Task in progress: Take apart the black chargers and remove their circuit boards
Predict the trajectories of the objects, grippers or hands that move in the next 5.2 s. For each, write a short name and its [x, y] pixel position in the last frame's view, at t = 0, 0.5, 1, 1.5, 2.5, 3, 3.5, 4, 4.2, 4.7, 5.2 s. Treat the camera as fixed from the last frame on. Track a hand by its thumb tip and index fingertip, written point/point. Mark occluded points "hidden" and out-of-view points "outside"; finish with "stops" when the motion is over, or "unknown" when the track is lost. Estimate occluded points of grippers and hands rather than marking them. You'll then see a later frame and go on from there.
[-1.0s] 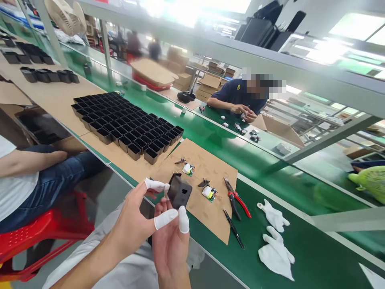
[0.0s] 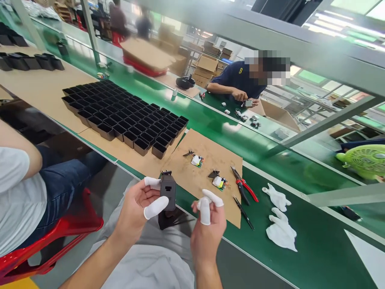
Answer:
black charger with circuit board and plug cap: [168, 193] [191, 190] [199, 190] [188, 189] [185, 186] [182, 187] [180, 188] [178, 188] [179, 188] [180, 183] [185, 188]
black tweezers: [244, 213] [244, 213] [249, 223] [218, 205] [207, 203] [199, 205] [198, 209] [196, 209] [195, 208] [220, 215] [216, 211]
left hand: [174, 199]/[163, 187] [197, 196]/[182, 185] [206, 198]/[192, 186] [193, 196]/[179, 183] [186, 193]/[179, 180] [183, 193]/[178, 181] [181, 195]/[175, 180] [180, 195]/[173, 179] [180, 196]/[174, 179] [184, 189]/[174, 177] [188, 198]/[179, 182]
right hand: [203, 198]/[203, 193] [233, 210]/[233, 210] [242, 213]/[240, 214] [214, 203]/[209, 193] [206, 196]/[198, 201] [196, 200]/[194, 207] [192, 202]/[195, 211] [192, 201]/[193, 213] [192, 200]/[190, 213] [213, 205]/[206, 200] [208, 203]/[203, 198]

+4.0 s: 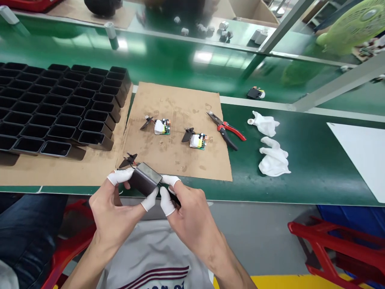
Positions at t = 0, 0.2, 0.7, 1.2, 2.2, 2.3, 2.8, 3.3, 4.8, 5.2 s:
black charger with circuit board and plug cap: [145, 179] [145, 179] [144, 172] [152, 177] [145, 162] [147, 162] [156, 164] [154, 162] [156, 168] [156, 167]
black tweezers: [173, 197] [172, 197] [205, 193] [196, 197] [239, 174] stops
left hand: [150, 186]/[132, 172] [151, 187]/[131, 173] [151, 179]/[135, 166] [158, 189]/[142, 170] [147, 163]/[137, 154] [151, 167]/[140, 157] [151, 176]/[152, 161] [151, 177]/[151, 167] [157, 180]/[156, 170] [155, 181]/[154, 173]
right hand: [166, 189]/[170, 205] [165, 188]/[167, 206] [193, 183]/[184, 177] [182, 189]/[174, 184] [175, 178]/[172, 162] [159, 181]/[158, 160] [159, 174]/[153, 157] [160, 172]/[152, 159] [162, 177]/[147, 165] [160, 177]/[150, 167]

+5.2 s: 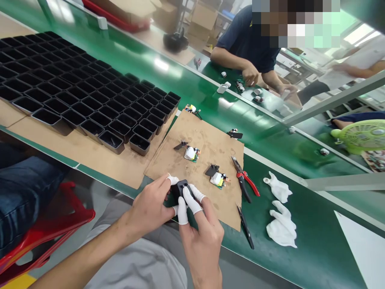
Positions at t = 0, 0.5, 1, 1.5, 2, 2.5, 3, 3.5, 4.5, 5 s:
black charger with circuit board and plug cap: [180, 191] [179, 192] [188, 189] [190, 191] [188, 191] [186, 191] [186, 191] [192, 193] [209, 196] [203, 194]
left hand: [169, 201]/[173, 195] [167, 202]/[170, 196] [181, 196]/[183, 191] [178, 203]/[183, 195] [176, 206]/[182, 197] [176, 205]/[182, 198] [179, 202]/[183, 196] [178, 206]/[191, 192] [188, 202]/[186, 180] [186, 197]/[188, 183]
right hand: [184, 203]/[181, 190] [183, 205]/[188, 190] [196, 201]/[199, 185] [198, 209]/[195, 196] [195, 209]/[188, 197] [191, 204]/[187, 193] [192, 201]/[187, 191] [198, 208]/[196, 196] [212, 204]/[214, 195] [206, 204]/[203, 198]

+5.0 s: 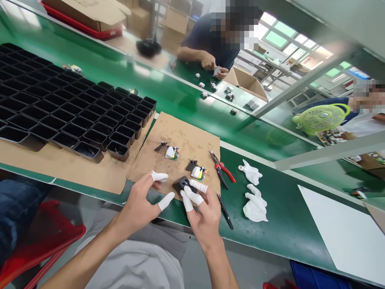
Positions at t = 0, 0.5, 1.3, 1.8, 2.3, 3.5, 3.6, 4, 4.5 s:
black charger with circuit board and plug cap: [182, 186] [180, 189] [177, 190] [183, 188] [205, 193] [191, 189] [189, 188] stops
left hand: [167, 191]/[168, 179] [173, 188]/[179, 195] [169, 191]/[175, 190] [162, 186]/[164, 177] [160, 188]/[162, 177] [167, 190]/[168, 181] [167, 190]/[168, 181] stops
right hand: [186, 195]/[181, 189] [184, 198]/[180, 189] [185, 202]/[181, 192] [188, 198]/[187, 191] [214, 195]/[204, 180] [191, 197]/[194, 185] [190, 196]/[191, 185] [192, 197]/[192, 186] [187, 193]/[189, 187]

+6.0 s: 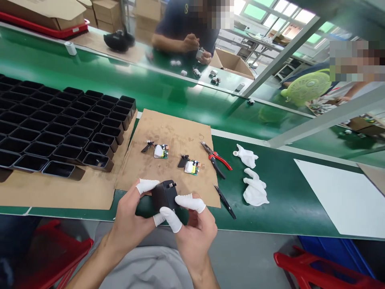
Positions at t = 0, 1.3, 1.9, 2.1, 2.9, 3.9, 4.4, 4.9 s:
black charger with circuit board and plug cap: [164, 196] [168, 181] [175, 181] [175, 185] [164, 151] [133, 80] stops
circuit board with wired black plug cap: [160, 151] [160, 151] [160, 151] [160, 151] [160, 151] [164, 152] [172, 146] [177, 163]
black charger shell: hidden hidden hidden hidden hidden [129, 94] [128, 174] [149, 177]
left hand: [166, 205]/[159, 186] [168, 193]/[157, 170] [171, 199]/[165, 172] [172, 208]/[167, 179] [164, 161]/[160, 148] [133, 101]/[122, 100] [128, 179]/[133, 178] [147, 188]/[142, 165]
right hand: [163, 207]/[174, 206] [175, 179]/[171, 161] [177, 163]/[180, 168] [175, 163]/[178, 171] [169, 167]/[166, 151] [170, 154]/[167, 145] [166, 143]/[164, 141] [177, 159]/[173, 143]

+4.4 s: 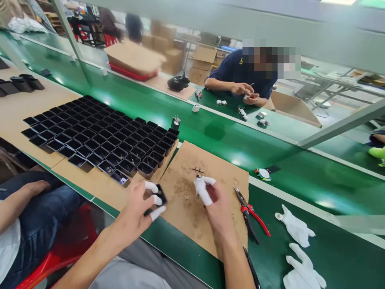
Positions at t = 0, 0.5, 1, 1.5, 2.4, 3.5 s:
circuit board with wired black plug cap: [200, 184] [200, 205] [191, 232] [186, 232] [182, 227] [185, 231]
black charger shell: [156, 199] [173, 209] [173, 221] [171, 226] [171, 226] [176, 230]
left hand: [156, 204]/[159, 205] [168, 219]/[171, 196] [170, 230]/[177, 202] [173, 238]/[180, 208] [177, 246]/[181, 208] [176, 241]/[182, 213]
right hand: [196, 183]/[194, 179] [205, 208]/[203, 189] [188, 258]/[195, 209] [182, 253]/[187, 211] [172, 239]/[177, 205] [170, 245]/[197, 215]

